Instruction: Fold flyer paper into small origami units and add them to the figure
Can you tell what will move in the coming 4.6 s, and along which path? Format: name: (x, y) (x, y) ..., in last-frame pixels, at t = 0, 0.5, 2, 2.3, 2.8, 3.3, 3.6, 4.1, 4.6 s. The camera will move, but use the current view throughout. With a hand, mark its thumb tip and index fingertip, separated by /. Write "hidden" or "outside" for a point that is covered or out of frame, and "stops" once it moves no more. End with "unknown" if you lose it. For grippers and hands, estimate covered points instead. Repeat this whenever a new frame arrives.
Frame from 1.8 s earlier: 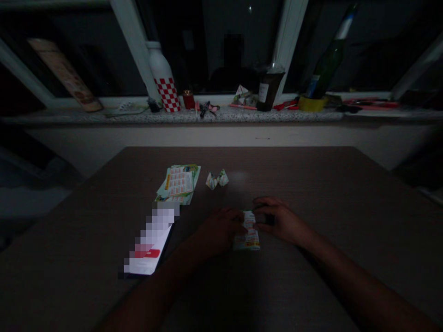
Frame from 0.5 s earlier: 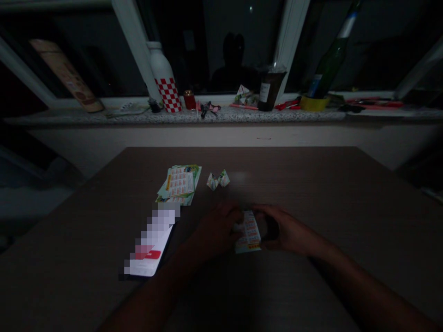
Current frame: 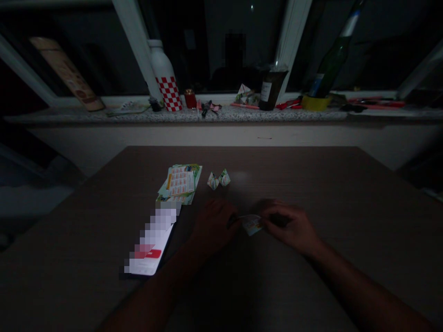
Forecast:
small printed flyer sheet: (251, 223) (250, 218) (251, 225) (255, 221) (256, 227) (258, 225) (249, 216) (252, 205) (239, 201)
left hand: (238, 220)/(234, 218) (241, 223)/(242, 217) (230, 222)/(232, 222) (233, 221)/(233, 214) (251, 232)/(251, 233) (247, 227)/(246, 229) (234, 220)/(235, 222) (244, 222)/(244, 223) (252, 232)/(253, 226)
right hand: (263, 221)/(261, 220) (263, 224)/(261, 224) (270, 230)/(269, 234) (273, 227)/(273, 229) (263, 232)/(262, 233) (271, 224)/(273, 228) (281, 216)/(284, 220) (259, 225)/(251, 211) (255, 229)/(245, 215)

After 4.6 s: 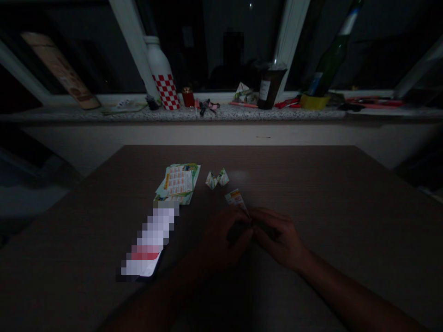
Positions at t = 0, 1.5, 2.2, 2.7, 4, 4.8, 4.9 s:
small printed flyer sheet: (237, 201) (250, 224) (247, 224) (246, 218) (251, 213) (254, 211) (255, 213)
left hand: (250, 232)/(252, 226) (246, 226)/(245, 229) (236, 218)/(234, 221) (232, 218)/(232, 210) (236, 221)/(237, 221) (236, 210)/(234, 214) (237, 211)/(235, 215)
right hand: (254, 229)/(243, 215) (253, 233)/(246, 229) (254, 235)/(248, 231) (262, 230)/(256, 226) (271, 212)/(271, 205) (278, 209)/(276, 213) (280, 214)/(270, 208)

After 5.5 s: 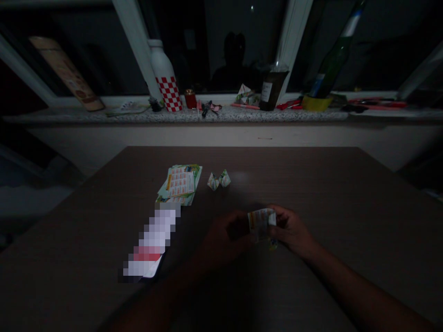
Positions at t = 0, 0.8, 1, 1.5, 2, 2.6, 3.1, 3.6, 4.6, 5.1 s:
small printed flyer sheet: (262, 224) (265, 228) (263, 226) (265, 232) (261, 231) (260, 233) (261, 234) (260, 233) (256, 232) (255, 232)
left hand: (256, 238)/(254, 223) (253, 231)/(254, 231) (251, 227)/(251, 228) (260, 240)/(257, 232) (252, 230)/(251, 225) (251, 226)/(251, 227) (251, 225)/(250, 229) (251, 226)/(250, 229) (246, 224)/(248, 229) (246, 224)/(247, 229)
right hand: (266, 234)/(262, 222) (252, 242)/(260, 231) (255, 244)/(259, 227) (250, 247)/(259, 235) (263, 229)/(261, 226) (263, 225)/(261, 224) (263, 224)/(261, 225) (263, 225)/(262, 225) (264, 227)/(260, 231) (268, 222)/(268, 226)

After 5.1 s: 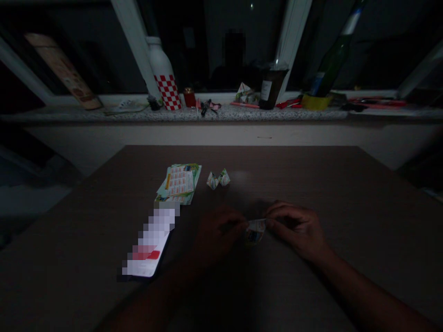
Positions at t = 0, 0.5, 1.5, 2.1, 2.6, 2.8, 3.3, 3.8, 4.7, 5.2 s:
small printed flyer sheet: (255, 231) (253, 231) (250, 228) (250, 226) (248, 225) (247, 223) (247, 222) (245, 221) (251, 225) (252, 229)
left hand: (245, 223)/(247, 228) (245, 222)/(247, 225) (240, 217)/(242, 222) (239, 215)/(240, 220) (237, 215)/(239, 218) (236, 214)/(238, 218) (234, 213)/(235, 216) (232, 211)/(233, 214) (242, 222)/(246, 226) (243, 223)/(246, 227)
right hand: (268, 221)/(267, 225) (264, 223)/(261, 226) (262, 223)/(261, 227) (260, 222)/(258, 226) (259, 223)/(257, 227) (257, 225)/(254, 227) (259, 225)/(257, 230) (259, 226)/(258, 231) (264, 226)/(261, 222) (264, 225)/(262, 225)

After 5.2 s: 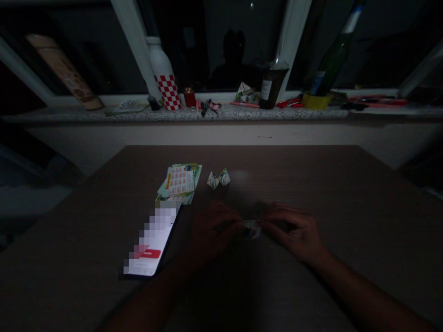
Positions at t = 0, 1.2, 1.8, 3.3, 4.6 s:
small printed flyer sheet: (252, 229) (253, 225) (249, 224) (241, 222) (246, 222)
left hand: (243, 222)/(246, 226) (249, 231)/(253, 227) (236, 220)/(238, 221) (234, 213)/(236, 214) (242, 213)/(243, 217)
right hand: (264, 225)/(262, 224) (261, 231)/(255, 230) (264, 230)/(258, 230) (260, 228)/(261, 231) (258, 224)/(259, 227)

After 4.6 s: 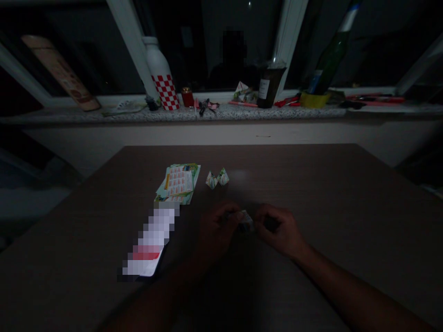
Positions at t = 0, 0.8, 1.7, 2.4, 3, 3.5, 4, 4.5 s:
small printed flyer sheet: (245, 221) (238, 216) (251, 225) (251, 219) (251, 227) (253, 226) stops
left hand: (240, 213)/(241, 216) (232, 204)/(232, 205) (246, 237)/(249, 207) (236, 218)/(234, 193) (234, 237)/(250, 234) (239, 243)/(255, 237) (239, 243)/(253, 237) (242, 235)/(248, 234)
right hand: (256, 223)/(257, 226) (254, 220)/(253, 222) (262, 214)/(266, 221) (260, 214)/(257, 204) (256, 218)/(250, 217) (257, 231)/(249, 218) (259, 236)/(248, 220) (256, 235)/(247, 222)

